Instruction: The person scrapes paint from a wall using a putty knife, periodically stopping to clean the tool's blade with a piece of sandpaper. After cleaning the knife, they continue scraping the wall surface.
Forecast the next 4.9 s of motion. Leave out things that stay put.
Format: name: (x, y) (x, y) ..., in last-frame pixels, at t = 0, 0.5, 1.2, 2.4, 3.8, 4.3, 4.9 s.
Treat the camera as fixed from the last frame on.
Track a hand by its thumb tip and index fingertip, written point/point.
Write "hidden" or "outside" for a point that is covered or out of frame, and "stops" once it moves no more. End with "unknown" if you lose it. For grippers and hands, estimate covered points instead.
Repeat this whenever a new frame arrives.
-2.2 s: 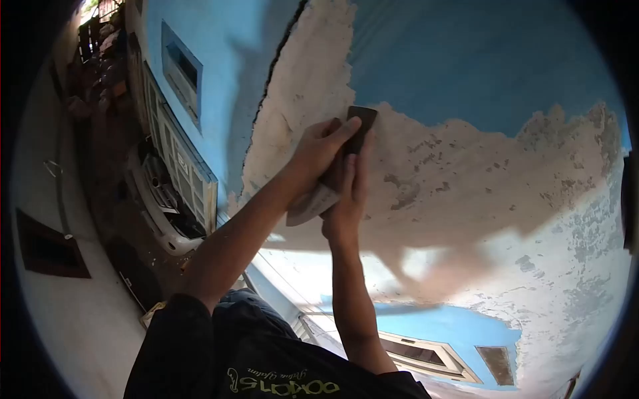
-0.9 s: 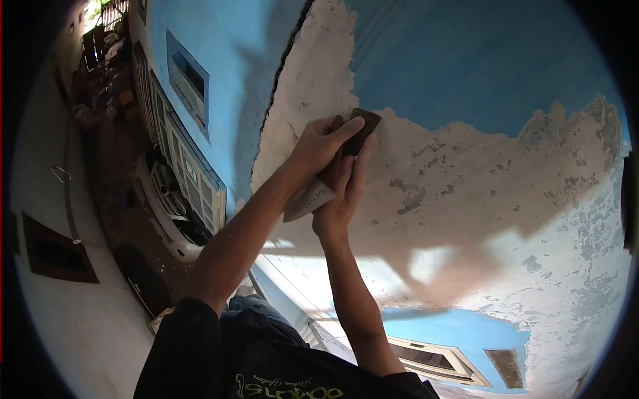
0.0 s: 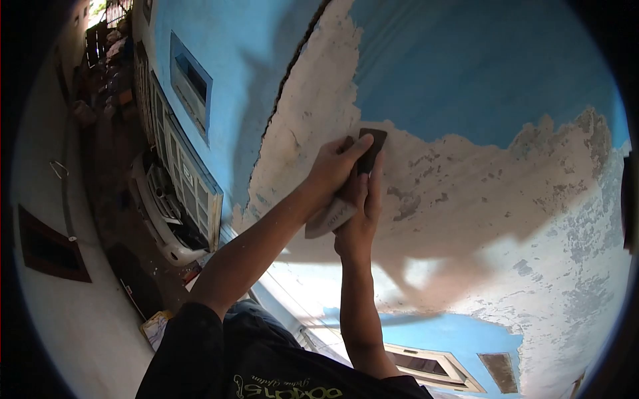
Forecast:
metal putty knife: (365, 165) (357, 163) (347, 151) (361, 161) (378, 155) (383, 164) (320, 252)
red-brown sandpaper sheet: (334, 206) (323, 200) (310, 185) (326, 196) (342, 194) (345, 202) (258, 243)
left hand: (372, 135)/(371, 149) (366, 132)/(363, 145) (358, 131)/(353, 143) (373, 129)/(368, 140) (388, 127)/(384, 141) (392, 135)/(386, 151) (244, 202)/(251, 192)
right hand: (366, 172)/(376, 147) (356, 171)/(372, 147) (342, 167)/(360, 147) (360, 170)/(375, 147) (375, 172)/(390, 148) (379, 178)/(394, 156) (318, 262)/(312, 248)

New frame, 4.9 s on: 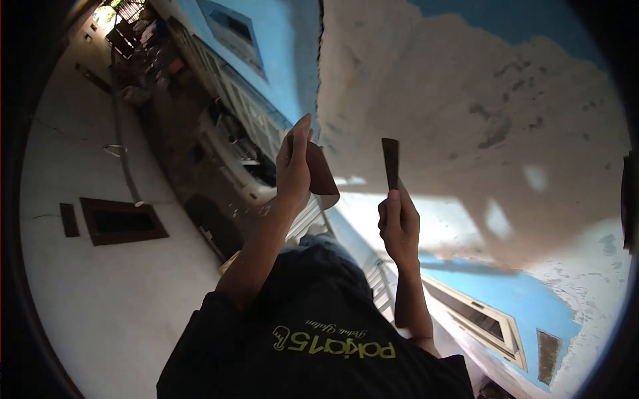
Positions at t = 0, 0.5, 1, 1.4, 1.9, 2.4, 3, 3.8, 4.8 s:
metal putty knife: (392, 183) (304, 230) (307, 229) (303, 237) (315, 238) (328, 231) (329, 218) (349, 209) (369, 198)
red-brown sandpaper sheet: (319, 173) (294, 208) (279, 219) (278, 226) (289, 210) (303, 202) (307, 210) (309, 204) (307, 202)
left hand: (298, 128)/(307, 116) (276, 188)/(282, 174) (258, 203)/(277, 207) (268, 218)/(286, 215) (288, 213)/(304, 214) (302, 205)/(318, 207) (291, 202)/(308, 198) (299, 206)/(289, 185) (289, 195)/(294, 181)
right hand: (389, 194)/(383, 177) (319, 248)/(308, 224) (312, 243)/(303, 225) (301, 245)/(297, 223) (316, 246)/(313, 227) (328, 240)/(327, 219) (334, 233)/(332, 211) (353, 211)/(344, 213) (371, 196)/(362, 205)

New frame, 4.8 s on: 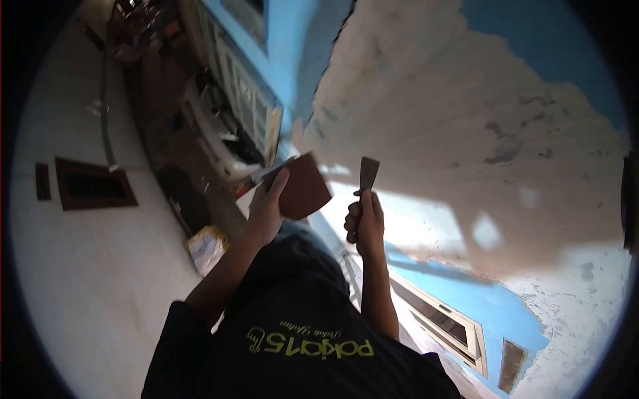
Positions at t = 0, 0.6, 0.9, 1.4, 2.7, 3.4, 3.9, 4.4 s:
metal putty knife: (364, 193) (453, 173) (494, 149) (521, 136) (522, 132) (524, 132) (534, 124) (530, 132)
red-brown sandpaper sheet: (302, 188) (338, 195) (410, 173) (446, 177) (463, 167) (464, 165) (476, 159) (471, 161)
left hand: (285, 178)/(289, 164) (404, 147)/(369, 164) (495, 132)/(477, 137) (532, 128)/(513, 138) (538, 113)/(510, 129) (542, 117)/(515, 130) (556, 105)/(527, 124) (554, 115)/(524, 128)
right hand: (368, 191)/(356, 198) (462, 189)/(456, 157) (502, 167)/(500, 137) (527, 157)/(532, 129) (524, 146)/(536, 125) (527, 149)/(539, 130) (538, 145)/(547, 123) (535, 150)/(539, 126)

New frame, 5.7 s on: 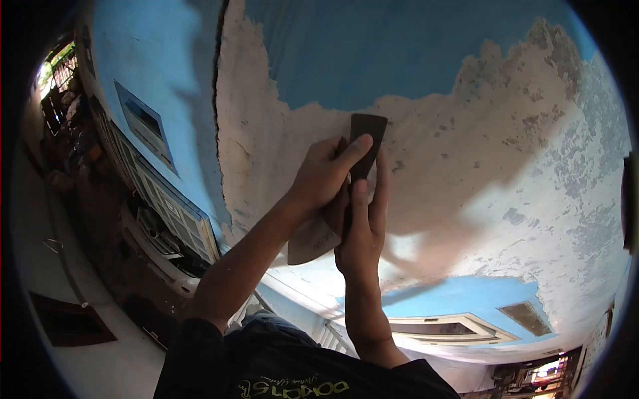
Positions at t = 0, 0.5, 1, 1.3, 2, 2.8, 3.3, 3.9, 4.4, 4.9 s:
metal putty knife: (360, 170) (368, 163) (370, 161) (368, 164) (372, 159) (370, 148) (371, 155) (371, 157) (373, 154) (369, 148)
red-brown sandpaper sheet: (321, 225) (327, 219) (328, 217) (325, 219) (331, 216) (328, 206) (325, 209) (326, 211) (328, 210) (325, 205)
left hand: (372, 134)/(362, 155) (371, 129)/(367, 158) (374, 128)/(368, 157) (376, 133)/(370, 160) (377, 125)/(371, 152) (376, 115)/(367, 143) (381, 119)/(371, 143) (384, 122)/(372, 152) (388, 118)/(376, 144) (385, 110)/(369, 140)
right hand: (368, 177)/(380, 150) (378, 174)/(373, 144) (374, 179)/(373, 147) (372, 182)/(372, 149) (379, 172)/(380, 144) (373, 170)/(376, 139) (378, 166)/(382, 139) (375, 174)/(382, 141) (376, 173)/(379, 141) (376, 167)/(379, 136)

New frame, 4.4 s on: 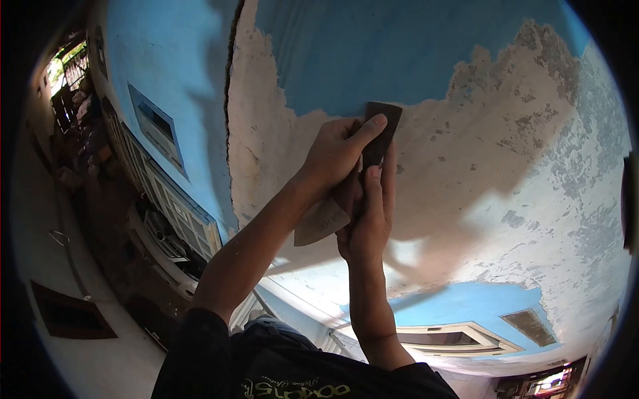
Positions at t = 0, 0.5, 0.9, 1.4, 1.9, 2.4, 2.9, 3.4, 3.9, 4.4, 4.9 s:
metal putty knife: (372, 157) (368, 151) (359, 168) (358, 162) (362, 156) (368, 149) (363, 151) (355, 166) (354, 156) (357, 155) (358, 150)
left hand: (386, 122)/(375, 148) (382, 115)/(369, 144) (369, 133)/(357, 162) (371, 128)/(360, 155) (376, 122)/(366, 147) (377, 114)/(370, 141) (375, 112)/(363, 138) (366, 127)/(359, 154) (363, 119)/(356, 143) (366, 117)/(359, 143) (369, 112)/(360, 136)
right hand: (374, 174)/(379, 145) (374, 167)/(379, 141) (361, 181)/(369, 155) (360, 177)/(369, 153) (367, 173)/(372, 146) (374, 165)/(374, 138) (366, 164)/(371, 135) (359, 179)/(362, 154) (356, 170)/(360, 144) (360, 168)/(367, 142) (361, 165)/(367, 137)

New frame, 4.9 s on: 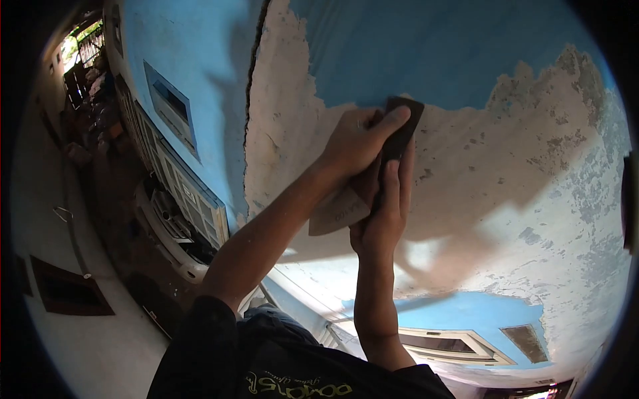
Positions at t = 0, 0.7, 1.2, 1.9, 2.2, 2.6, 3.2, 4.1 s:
metal putty knife: (391, 151) (382, 166) (378, 163) (384, 153) (386, 155) (390, 147) (380, 165) (373, 164)
red-brown sandpaper sheet: (345, 199) (339, 213) (338, 210) (342, 202) (342, 204) (345, 199) (336, 218) (331, 219)
left hand: (408, 112)/(393, 135) (397, 128)/(385, 152) (392, 124)/(382, 147) (398, 112)/(390, 140) (400, 114)/(391, 141) (407, 106)/(397, 134) (388, 136)/(377, 156) (384, 136)/(375, 156)
right hand: (395, 167)/(401, 138) (389, 178)/(392, 151) (382, 178)/(387, 151) (391, 165)/(396, 139) (389, 171)/(395, 140) (395, 162)/(399, 134) (384, 176)/(390, 151) (374, 178)/(382, 151)

